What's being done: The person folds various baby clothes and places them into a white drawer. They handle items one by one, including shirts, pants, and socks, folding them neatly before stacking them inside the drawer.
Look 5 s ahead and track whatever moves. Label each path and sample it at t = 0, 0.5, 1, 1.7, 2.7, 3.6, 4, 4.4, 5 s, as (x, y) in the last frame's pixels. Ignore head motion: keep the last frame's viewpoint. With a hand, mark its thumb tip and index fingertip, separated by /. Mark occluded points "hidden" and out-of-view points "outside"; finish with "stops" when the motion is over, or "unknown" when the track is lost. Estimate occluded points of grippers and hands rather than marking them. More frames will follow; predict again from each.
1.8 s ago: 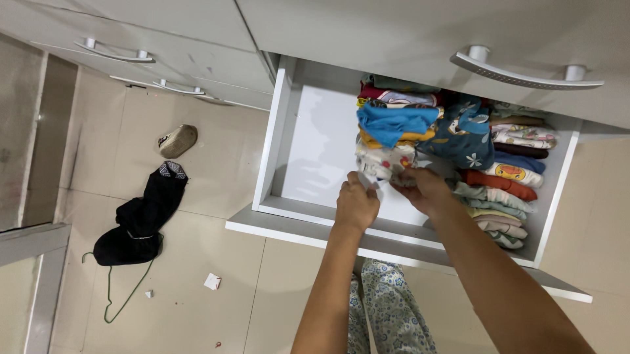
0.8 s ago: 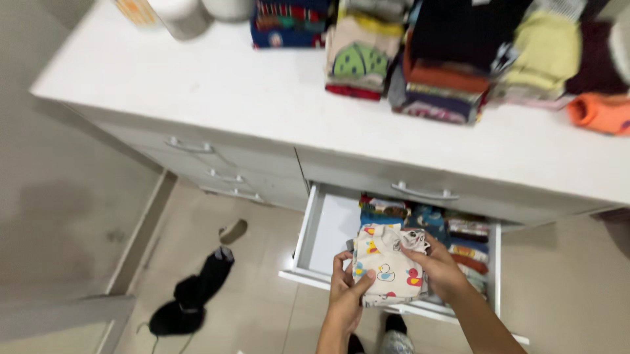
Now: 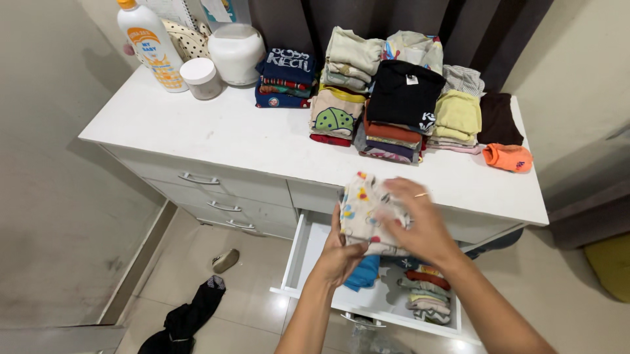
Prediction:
white baby shirt with colorful duck print: (372, 211) (414, 139) (355, 148) (339, 103) stops
cream patterned shirt with gray collar: (372, 246) (381, 193) (354, 179) (329, 128) stops
bright blue baby shirt: (363, 272) (363, 272) (363, 272) (363, 272) (363, 272) (363, 272) (362, 265) (365, 243) (367, 242)
left hand: (365, 249)/(341, 203) (370, 218)/(348, 173) (343, 157)/(321, 139) (324, 111)/(316, 104) (355, 237)/(350, 225) (344, 284)/(344, 269) (343, 277)/(342, 263) (350, 265)/(345, 249) (363, 261)/(359, 240)
right hand: (382, 219)/(387, 188) (421, 144)/(421, 127) (359, 185)/(340, 144) (348, 135)/(336, 97) (429, 244)/(407, 231) (400, 291)/(388, 276) (364, 269)/(362, 255) (373, 242)/(372, 236) (370, 239)/(364, 236)

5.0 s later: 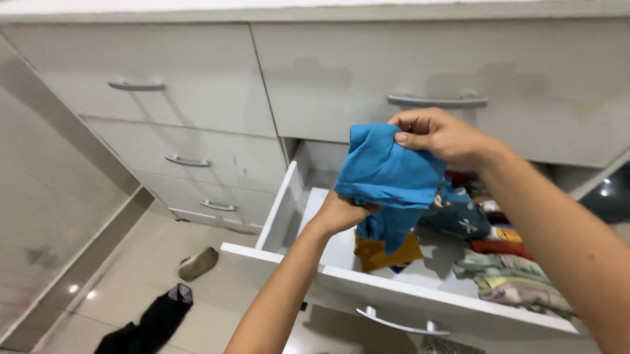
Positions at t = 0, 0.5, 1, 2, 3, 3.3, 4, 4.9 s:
bright blue baby shirt: (389, 177) (330, 155) (287, 116) (311, 24) outside outside outside outside
mustard shirt with lettering: (388, 252) (388, 252) (388, 252) (388, 252) (388, 252) (388, 252) (388, 252) (375, 255)
left hand: (384, 205)/(374, 171) (294, 148)/(337, 163) (260, 90)/(282, 88) (254, 20)/outside outside outside (255, 80)/(257, 76) (352, 270)/(358, 247)
right hand: (397, 140)/(384, 140) (310, 50)/(286, 39) (261, 76)/(248, 46) outside outside outside (372, 74)/(339, 75) (396, 266)/(378, 238)

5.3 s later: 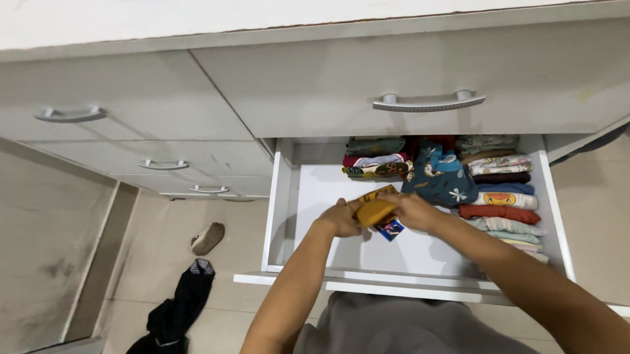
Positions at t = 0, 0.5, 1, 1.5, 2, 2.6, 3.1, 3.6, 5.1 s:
mustard shirt with lettering: (375, 207) (381, 202) (359, 181) (333, 164) (206, 78) outside outside outside outside
left hand: (363, 231)/(361, 202) (366, 199)/(350, 183) (347, 170)/(354, 166) (311, 168)/(308, 141) (139, 80)/(127, 40) outside outside outside (361, 236)/(352, 204)
right hand: (398, 210)/(378, 194) (395, 190)/(390, 186) (373, 219)/(359, 196) (362, 155)/(353, 129) (229, 97)/(207, 38) outside outside outside (406, 221)/(395, 213)

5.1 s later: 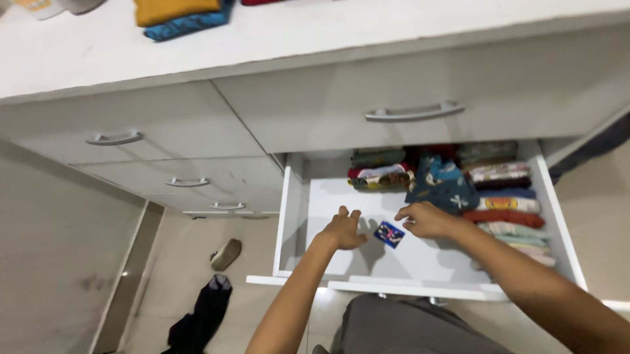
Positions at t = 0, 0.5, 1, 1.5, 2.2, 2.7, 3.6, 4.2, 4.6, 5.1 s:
small blue printed packet: (389, 234) (389, 235) (381, 228) (299, 146) (177, 57) stops
yellow shirt with black collar: (381, 182) (381, 182) (381, 182) (381, 182) (381, 182) (377, 185) (373, 204) (370, 219) (364, 192) (370, 160)
maroon baby shirt: (379, 171) (379, 171) (379, 171) (379, 171) (379, 171) (379, 171) (369, 178) (385, 200) (338, 236) (338, 236)
left hand: (366, 240)/(357, 213) (382, 258)/(376, 236) (378, 232)/(371, 224) (286, 148)/(277, 130) (188, 87)/(180, 94) (364, 196)/(357, 183) (360, 198)/(349, 199) (349, 212)/(362, 187) (340, 205)/(336, 185) (342, 184)/(340, 149)
right hand: (407, 225)/(397, 219) (400, 244)/(400, 218) (387, 236)/(391, 231) (351, 170)/(349, 173) (353, 167)/(351, 171) (394, 193)/(383, 180) (381, 216)/(379, 206) (382, 212)/(385, 215) (391, 202)/(388, 182) (408, 145)/(398, 136)

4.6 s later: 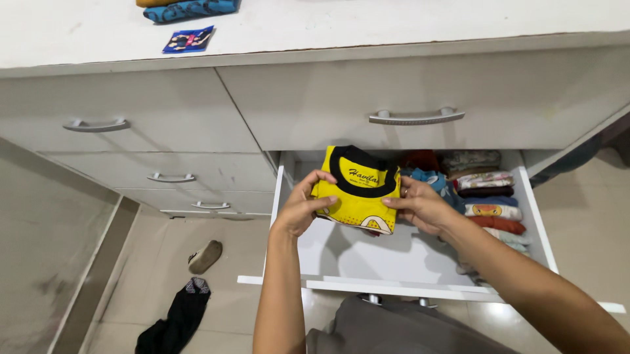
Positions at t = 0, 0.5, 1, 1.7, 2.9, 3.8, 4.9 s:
yellow shirt with black collar: (358, 191) (369, 156) (331, 39) outside outside stops
maroon baby shirt: (372, 232) (372, 232) (372, 232) (372, 232) (372, 232) (356, 240) (364, 156)
left hand: (336, 201)/(333, 181) (344, 176)/(343, 142) (296, 88)/outside outside (296, 184)/(298, 178) (333, 249)/(325, 234) (345, 168)/(333, 149)
right hand: (385, 200)/(382, 181) (407, 142)/(396, 134) (365, 76)/(369, 3) outside (342, 162)/(324, 164) (369, 243)/(372, 232) (394, 179)/(392, 129)

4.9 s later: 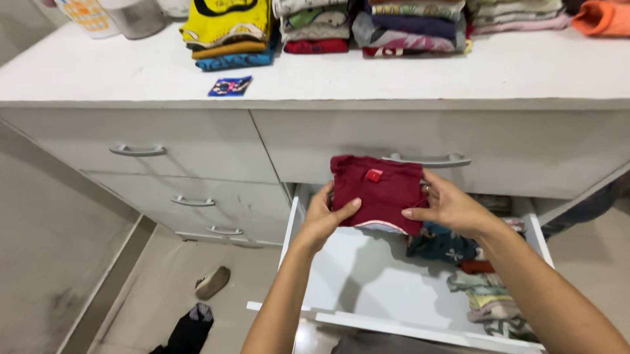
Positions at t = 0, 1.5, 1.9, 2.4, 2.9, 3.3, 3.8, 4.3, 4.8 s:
maroon baby shirt: (378, 194) outside outside outside outside hidden hidden hidden hidden
dark teal patterned shirt: (441, 243) (441, 243) (441, 243) (441, 243) (441, 243) (441, 243) (436, 227) (455, 224) (415, 233)
left hand: (360, 203)/(350, 185) outside outside outside (316, 79)/(323, 68) (388, 234)/(388, 220) (395, 272)/(391, 253) (407, 247)/(405, 258) (398, 216)/(409, 221)
right hand: (404, 217)/(404, 171) outside outside outside (463, 77)/(444, 68) (447, 227)/(440, 222) (450, 252)/(432, 220) (459, 222)/(457, 210) (437, 271)/(407, 254)

